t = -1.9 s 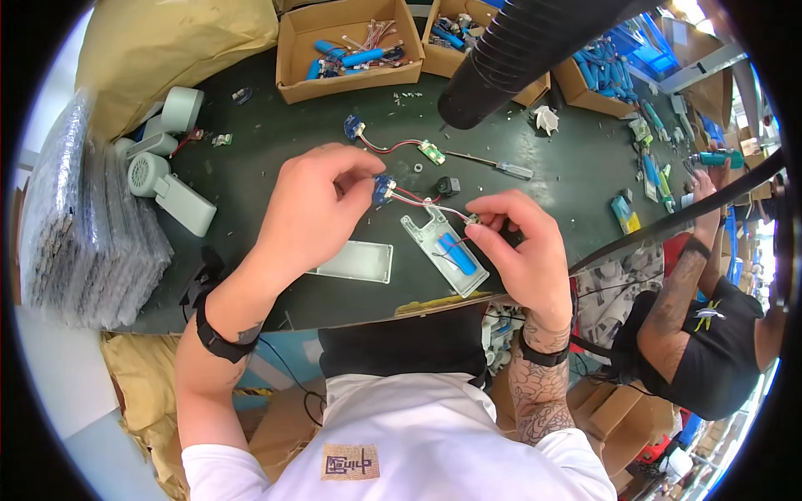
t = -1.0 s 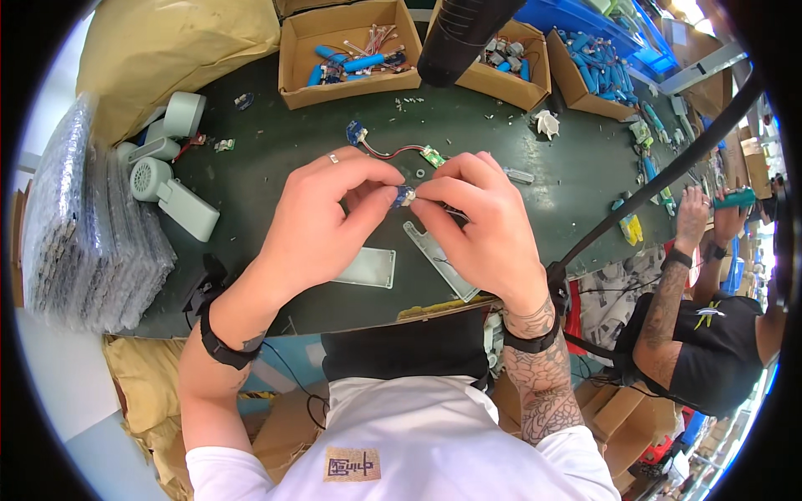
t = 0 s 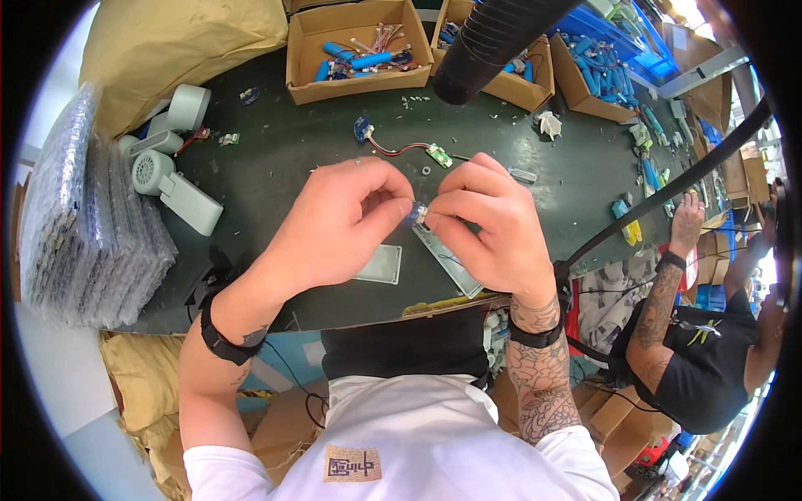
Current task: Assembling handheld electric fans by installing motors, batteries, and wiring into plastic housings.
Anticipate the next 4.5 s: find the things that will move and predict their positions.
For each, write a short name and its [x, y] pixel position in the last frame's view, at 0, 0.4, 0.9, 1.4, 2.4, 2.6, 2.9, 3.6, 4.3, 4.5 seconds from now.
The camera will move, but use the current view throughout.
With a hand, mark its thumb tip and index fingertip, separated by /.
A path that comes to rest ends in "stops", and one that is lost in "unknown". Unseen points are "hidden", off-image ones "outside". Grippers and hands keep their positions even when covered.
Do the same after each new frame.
blue circuit board with wires and motor: [415, 214] [418, 217] [418, 226] [411, 228] [414, 224] [413, 223] [415, 222] [401, 201] [437, 241] [432, 241]
left hand: [403, 207]/[400, 202] [404, 208]/[401, 202] [412, 218]/[408, 213] [397, 215]/[396, 210] [398, 214]/[397, 209] [398, 213]/[397, 208] [400, 213]/[400, 211] [395, 192]/[390, 191] [427, 253]/[441, 237] [417, 250]/[435, 240]
right hand: [437, 220]/[440, 219] [436, 225]/[436, 222] [438, 231]/[437, 229] [434, 231]/[431, 224] [432, 227]/[427, 221] [431, 229]/[426, 223] [433, 227]/[427, 219] [486, 220]/[494, 196] [454, 252]/[460, 225] [448, 251]/[454, 234]

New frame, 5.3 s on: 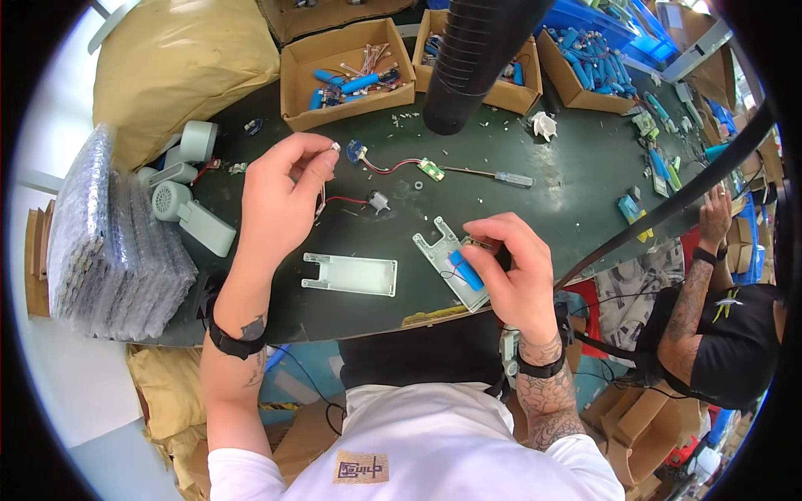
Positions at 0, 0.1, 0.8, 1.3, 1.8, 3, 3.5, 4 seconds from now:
blue circuit board with wires and motor: [322, 195] [319, 192] [369, 179] [365, 178] [300, 201] stops
left hand: [332, 156]/[330, 150] [321, 147]/[319, 142] [358, 206]/[364, 194] [357, 203]/[368, 191] [381, 221]/[395, 211] unknown
right hand: [468, 249]/[470, 229] [468, 250]/[471, 229] [465, 252]/[467, 230] [472, 248]/[472, 226] [482, 239]/[476, 219] unknown

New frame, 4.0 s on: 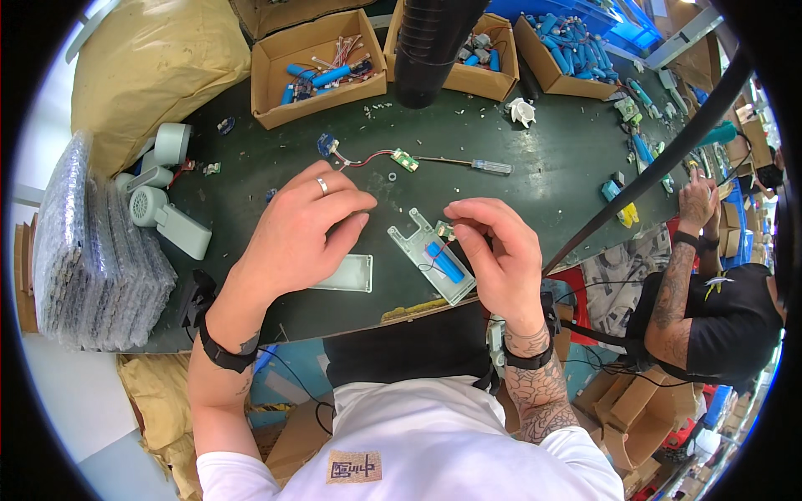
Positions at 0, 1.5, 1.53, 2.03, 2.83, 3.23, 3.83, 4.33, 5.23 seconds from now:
handle shell with blue battery and board: [434, 257] [401, 263] [405, 265] [400, 264] [407, 263] stops
left hand: [357, 218]/[367, 204] [381, 254]/[390, 234] [383, 253]/[393, 234] [377, 247]/[371, 238] [381, 245]/[376, 235] stops
right hand: [461, 227]/[456, 209] [417, 250]/[415, 230] [414, 250]/[412, 229] [404, 252]/[399, 228] [421, 251]/[418, 232] [420, 252]/[417, 239] [415, 252]/[412, 233] [422, 250]/[419, 237] [418, 252]/[416, 241]

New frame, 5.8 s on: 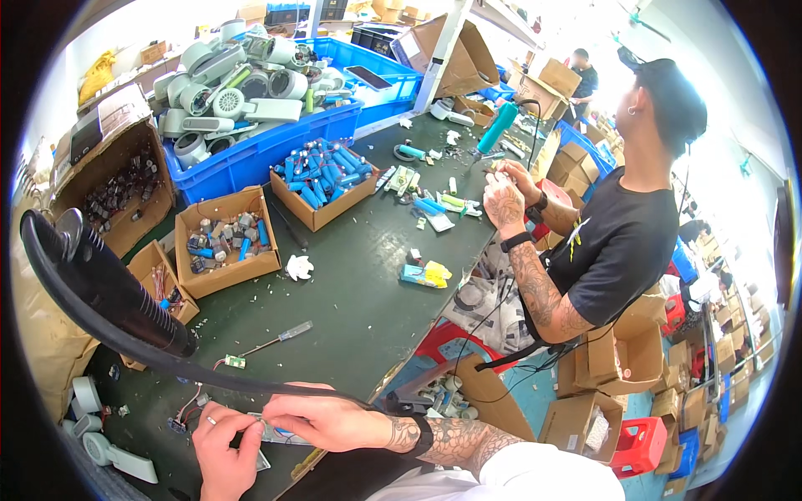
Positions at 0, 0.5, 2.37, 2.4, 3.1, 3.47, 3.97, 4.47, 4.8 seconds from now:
handle shell with blue battery and board: [281, 433] [281, 434] [281, 434] [281, 434] [300, 431] [300, 423] [272, 422] [281, 413] [281, 417]
left hand: [259, 428]/[252, 424] [260, 429]/[253, 425] [259, 429]/[253, 424] [259, 429]/[253, 424] [276, 422]/[271, 417] [257, 422]/[247, 414] [120, 449]/[92, 447] [109, 465]/[93, 449] [127, 474]/[110, 434]
right hand: [277, 422]/[273, 415] [278, 425]/[273, 419] [279, 426]/[275, 422] [279, 426]/[275, 422] [289, 414]/[285, 413] [292, 403]/[285, 398] [279, 402]/[272, 389] [273, 405]/[266, 385] [280, 403]/[272, 389]

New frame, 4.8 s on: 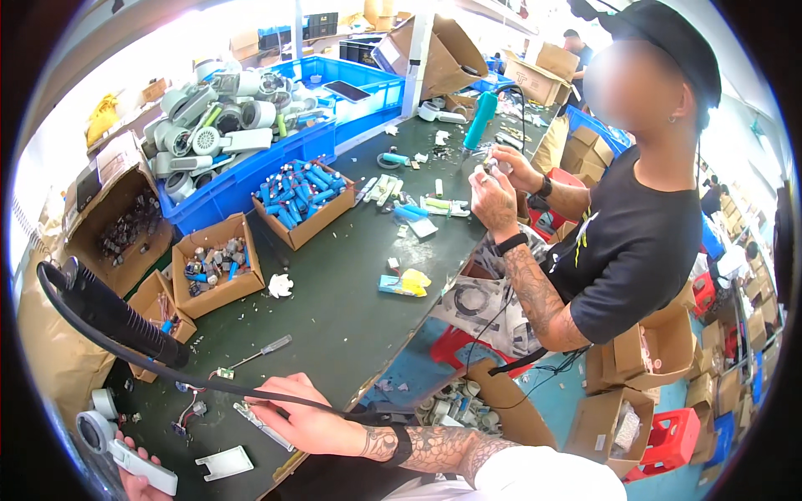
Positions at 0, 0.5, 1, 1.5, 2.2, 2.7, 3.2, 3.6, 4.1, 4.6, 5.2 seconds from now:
handle shell with blue battery and board: [264, 426] [277, 417] [276, 419] [268, 423] [281, 397] [278, 386] [234, 332] stops
pale green handheld fan: [125, 452] [135, 390] [145, 400] [161, 493] [156, 441] [294, 455] [272, 455] [267, 450] [254, 457] [268, 449] [272, 448]
small clear-handled screwdriver: [263, 351] [263, 351] [263, 351] [263, 351] [263, 351] [263, 351] [263, 351] [249, 361] [264, 377] [247, 414] [242, 414]
round dark display cover: [90, 432] [118, 354] [143, 385] [143, 408] [147, 446] [304, 458] [270, 425] [247, 423] [230, 429] [240, 421] [240, 421]
left hand: [135, 473]/[124, 441] [151, 398]/[147, 375] [170, 423]/[161, 394] [197, 498]/[179, 465] [188, 473]/[168, 432] [290, 496]/[283, 470] [280, 483]/[270, 459] [276, 466]/[264, 466] [253, 452]/[213, 433] [264, 429]/[223, 398] [261, 430]/[223, 400]
right hand: [259, 413]/[251, 399] [279, 400]/[270, 392] [278, 404]/[268, 394] [267, 410]/[259, 398] [288, 368]/[281, 359] [273, 355]/[265, 344] [219, 304]/[217, 299] [262, 357]/[263, 347] [281, 380]/[280, 373] [271, 413]/[264, 411] [260, 409]/[261, 409]

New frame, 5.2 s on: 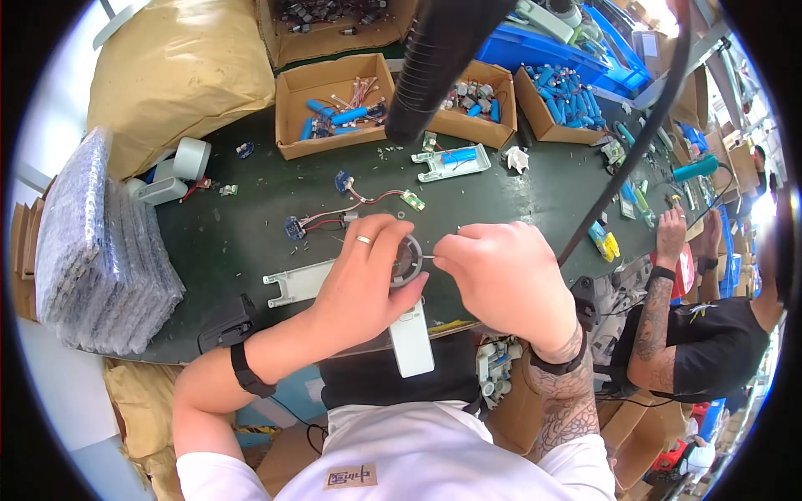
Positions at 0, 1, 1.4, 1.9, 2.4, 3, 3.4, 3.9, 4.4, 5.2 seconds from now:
pale green handheld fan: [407, 304] [396, 306] [395, 308] [430, 308] [412, 311] [401, 295] stops
small clear-handled screwdriver: [431, 257] hidden hidden hidden hidden hidden [472, 236] [472, 236] [472, 236] hidden
round dark display cover: [403, 259] [400, 260] [399, 258] hidden hidden hidden hidden hidden [248, 218] [248, 218]
black electric screwdriver: [439, 58] [439, 58] [439, 58] [439, 58] [439, 58] [439, 58] [439, 58] [439, 58] [439, 58] [563, 104]
left hand: [413, 281]/[410, 227] [412, 280]/[413, 231] [410, 278]/[411, 236] [454, 259]/[457, 228] [451, 192]/[440, 174] [333, 146]/[325, 145] [309, 191]/[298, 187] [326, 212]/[319, 193] [399, 290]/[402, 243] [402, 289]/[397, 244]
right hand: [455, 264]/[458, 264] [421, 273]/[430, 273] [415, 270]/[425, 271] [459, 236]/[455, 242] [457, 210]/[460, 208] [489, 211]/[490, 199] [504, 195]/[511, 174] [396, 267]/[393, 245] [462, 168]/[494, 123] [697, 108]/[455, 7]

